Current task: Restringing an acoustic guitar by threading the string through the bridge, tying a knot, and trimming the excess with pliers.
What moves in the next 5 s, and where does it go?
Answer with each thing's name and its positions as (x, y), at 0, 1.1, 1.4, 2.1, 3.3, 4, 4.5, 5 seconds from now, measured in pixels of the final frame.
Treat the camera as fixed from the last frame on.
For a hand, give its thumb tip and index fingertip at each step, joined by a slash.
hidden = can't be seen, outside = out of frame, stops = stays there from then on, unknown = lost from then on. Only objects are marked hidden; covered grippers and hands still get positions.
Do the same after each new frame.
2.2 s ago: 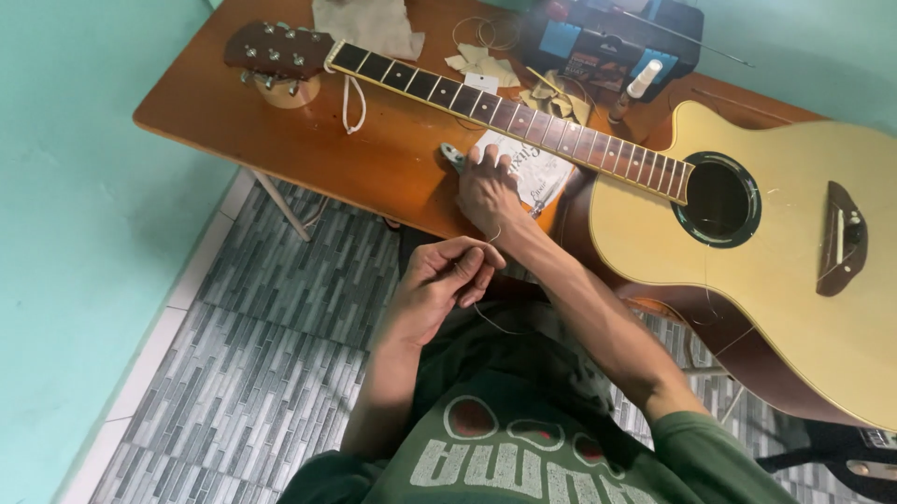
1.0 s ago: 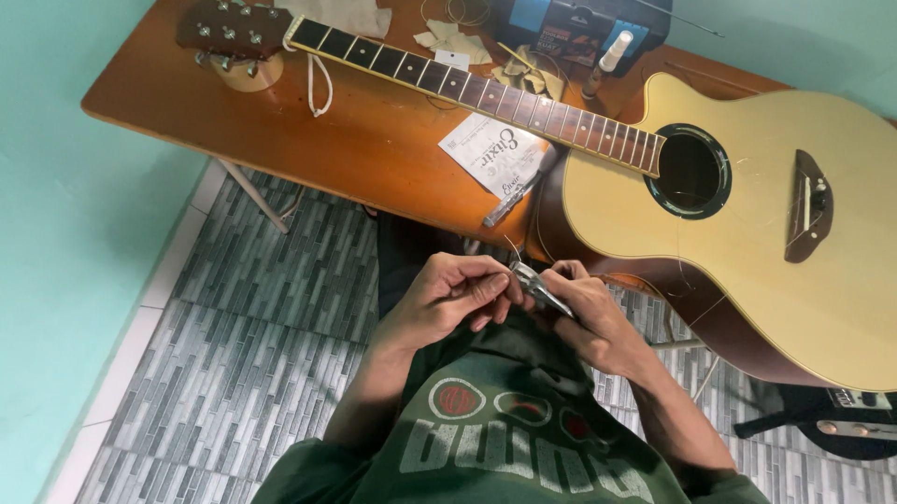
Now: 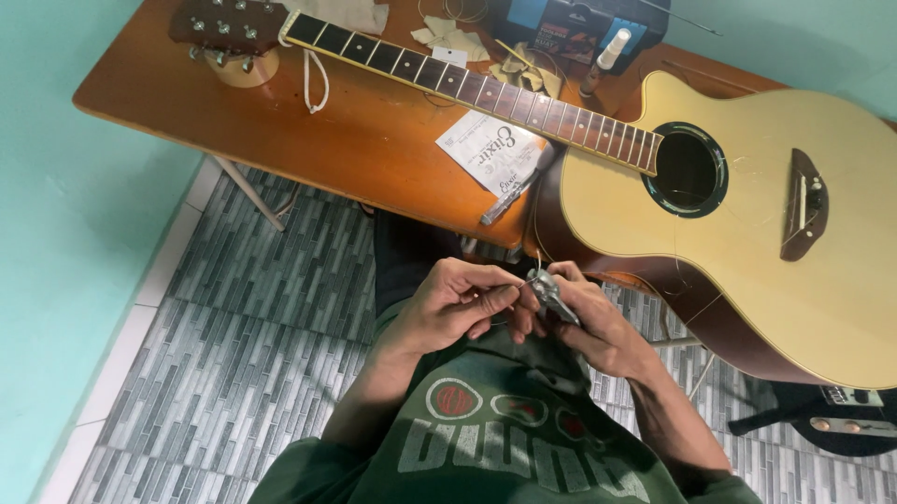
metal pliers: (552, 297) (544, 291) (538, 290) (545, 283) (538, 283) (545, 287) (554, 288) (546, 297)
thin guitar string: (519, 287) (506, 276) (499, 274) (511, 260) (512, 260) (521, 266) (533, 276) (526, 289)
left hand: (520, 290)/(534, 303) (509, 284)/(511, 287) (500, 288)/(503, 281) (504, 263)/(516, 260) (517, 265)/(518, 264) (522, 274)/(525, 270) (540, 279)/(530, 264) (537, 285)/(527, 286)
right hand: (547, 325)/(535, 328) (562, 311)/(541, 319) (560, 314)/(543, 318) (565, 311)/(542, 304) (541, 303)/(523, 296) (540, 307)/(527, 303) (533, 290)/(536, 312) (532, 291)/(543, 314)

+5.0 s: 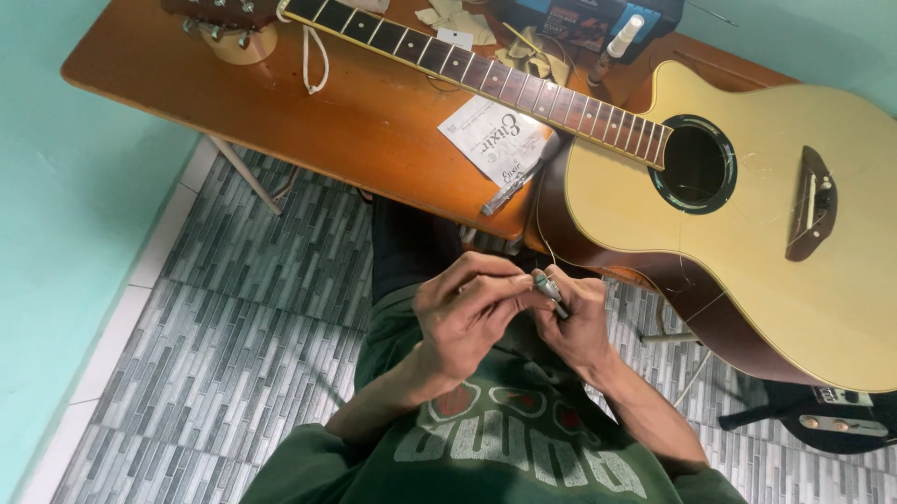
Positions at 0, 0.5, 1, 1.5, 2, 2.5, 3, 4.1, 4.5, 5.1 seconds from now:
thin guitar string: (531, 284) (533, 282) (528, 289) (522, 290) (546, 286) (545, 287) (550, 291) stops
left hand: (545, 280)/(534, 281) (536, 278)/(533, 289) (536, 279)/(525, 288) (535, 281)/(530, 281) (545, 290)/(546, 281) (546, 291)/(548, 282) (550, 298)/(551, 290) (547, 296)/(547, 288) (550, 299)/(548, 290) (547, 299)/(546, 299)
right hand: (537, 286)/(547, 309) (539, 285)/(543, 316) (534, 287)/(549, 310) (526, 286)/(521, 286) (535, 291)/(532, 281) (540, 292)/(537, 269) (544, 286)/(544, 278) (541, 298)/(537, 302) (542, 295)/(542, 308) (540, 305)/(544, 315)

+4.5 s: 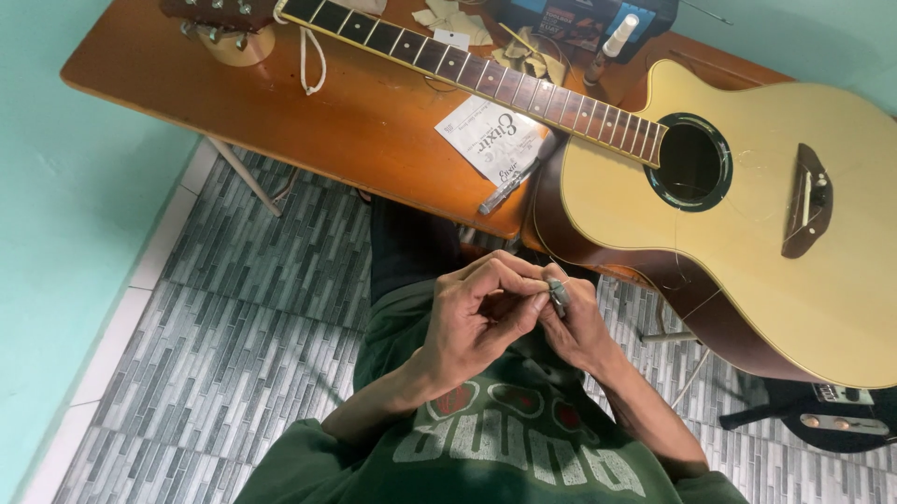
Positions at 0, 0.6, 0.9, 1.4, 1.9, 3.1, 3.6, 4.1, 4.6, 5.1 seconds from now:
metal pliers: (558, 297) (558, 299) (558, 302) (565, 318) (589, 284) (591, 244) (580, 231) (589, 228) (602, 231) (621, 230)
thin guitar string: (545, 290) (542, 292) (545, 298) (552, 324) (548, 287) (546, 289) (545, 290) (544, 288) (546, 287) (554, 294)
left hand: (544, 296)/(543, 288) (541, 296)/(540, 296) (543, 303)/(544, 303) (552, 322)/(550, 331) (537, 294)/(536, 292) (539, 308)/(556, 329) (541, 305)/(542, 328) (543, 305)/(545, 327) (538, 302)/(541, 329) (548, 301)/(567, 309)
right hand: (538, 293)/(538, 306) (535, 302)/(540, 313) (538, 310)/(543, 318) (548, 330)/(544, 324) (561, 294)/(526, 285) (541, 277)/(546, 284) (543, 264)/(544, 263) (545, 261)/(541, 264) (552, 259)/(547, 259) (568, 251)/(567, 255)

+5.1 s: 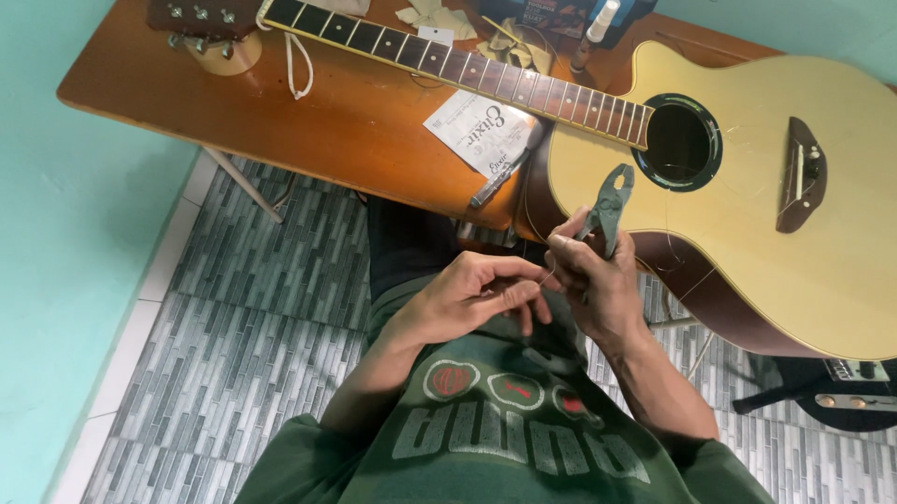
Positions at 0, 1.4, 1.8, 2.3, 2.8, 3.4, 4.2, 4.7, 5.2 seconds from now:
metal pliers: (607, 213) (551, 266) (555, 274) (546, 266) (537, 272) (538, 272) (565, 232) (547, 257) (546, 272)
thin guitar string: (542, 280) (523, 252) (529, 261) (527, 264) (519, 270) (518, 271) (493, 258) (507, 281) (519, 299)
left hand: (536, 287)/(556, 293) (515, 254)/(516, 248) (526, 265)/(525, 260) (545, 268)/(523, 257) (537, 268)/(518, 271) (524, 256)/(515, 284) (499, 247)/(535, 257) (502, 294)/(553, 287) (511, 311)/(550, 319)
right hand: (555, 237)/(554, 241) (543, 293)/(528, 293) (542, 297)/(536, 305) (541, 271)/(533, 285) (536, 284)/(525, 287) (532, 278)/(527, 266) (560, 274)/(541, 270) (526, 268)/(546, 294) (527, 284)/(539, 301)

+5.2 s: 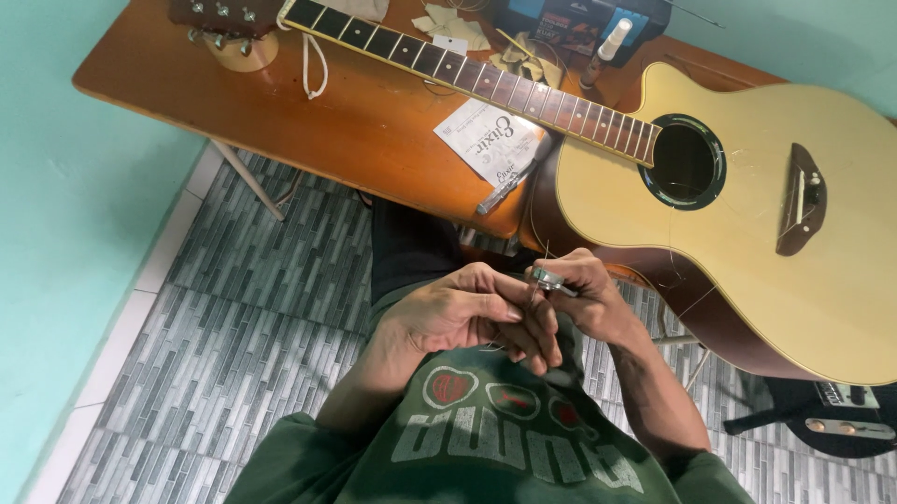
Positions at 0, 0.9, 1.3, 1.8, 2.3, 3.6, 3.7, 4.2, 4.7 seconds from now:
metal pliers: (552, 283) (473, 189) (451, 142) (450, 148) (462, 150) stops
thin guitar string: (526, 308) (313, 243) (393, 239) (427, 251) (462, 305) (516, 259) (544, 214) (507, 211) (541, 253)
left hand: (518, 319)/(557, 329) (322, 263)/(330, 220) (391, 250)/(416, 223) (425, 255)/(453, 245) (465, 289)/(490, 296) (512, 278)/(524, 258) (478, 252)/(488, 266) (444, 244)/(464, 261) (419, 271)/(422, 301)
right hand: (533, 294)/(544, 312) (480, 213)/(473, 174) (451, 164)/(457, 140) (450, 165)/(452, 137) (481, 310)/(475, 335) (568, 279)/(537, 275) (647, 258)/(616, 233) (586, 289)/(638, 212) (641, 231)/(633, 238)

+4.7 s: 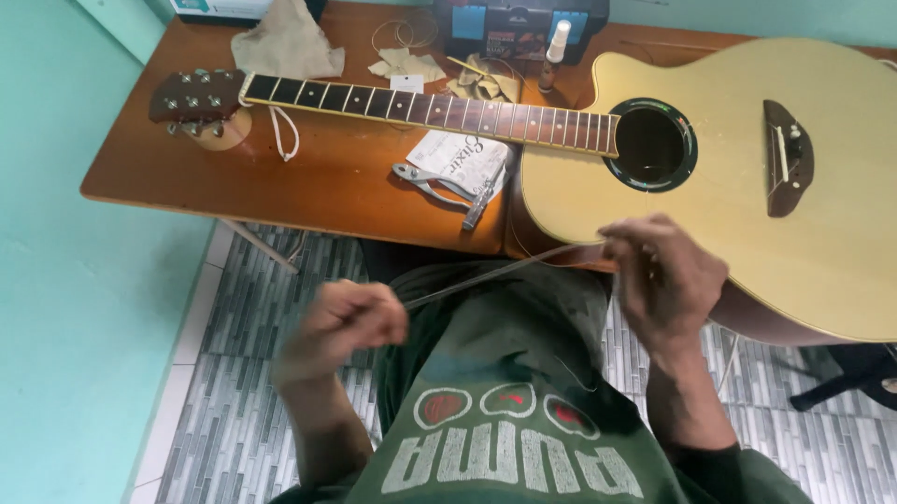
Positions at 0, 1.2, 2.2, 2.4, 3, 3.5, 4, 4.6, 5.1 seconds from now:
thin guitar string: (505, 270) (496, 294) (504, 248) (480, 261) (478, 291) (482, 286) (482, 290) (471, 270) (459, 271)
left hand: (388, 312)/(397, 340) (464, 293)/(479, 312) (452, 254)/(469, 274) (435, 246)/(451, 261) (452, 268)/(471, 283) (473, 284)/(489, 271) (437, 261)/(451, 220) (421, 248)/(431, 224) (391, 240)/(391, 218)
right hand: (602, 228)/(595, 237) (526, 279)/(510, 285) (547, 245)/(521, 228) (585, 235)/(552, 196) (525, 310)/(482, 231) (494, 282)/(480, 256) (497, 266)/(493, 254) (542, 246)/(532, 256) (572, 233)/(556, 238)

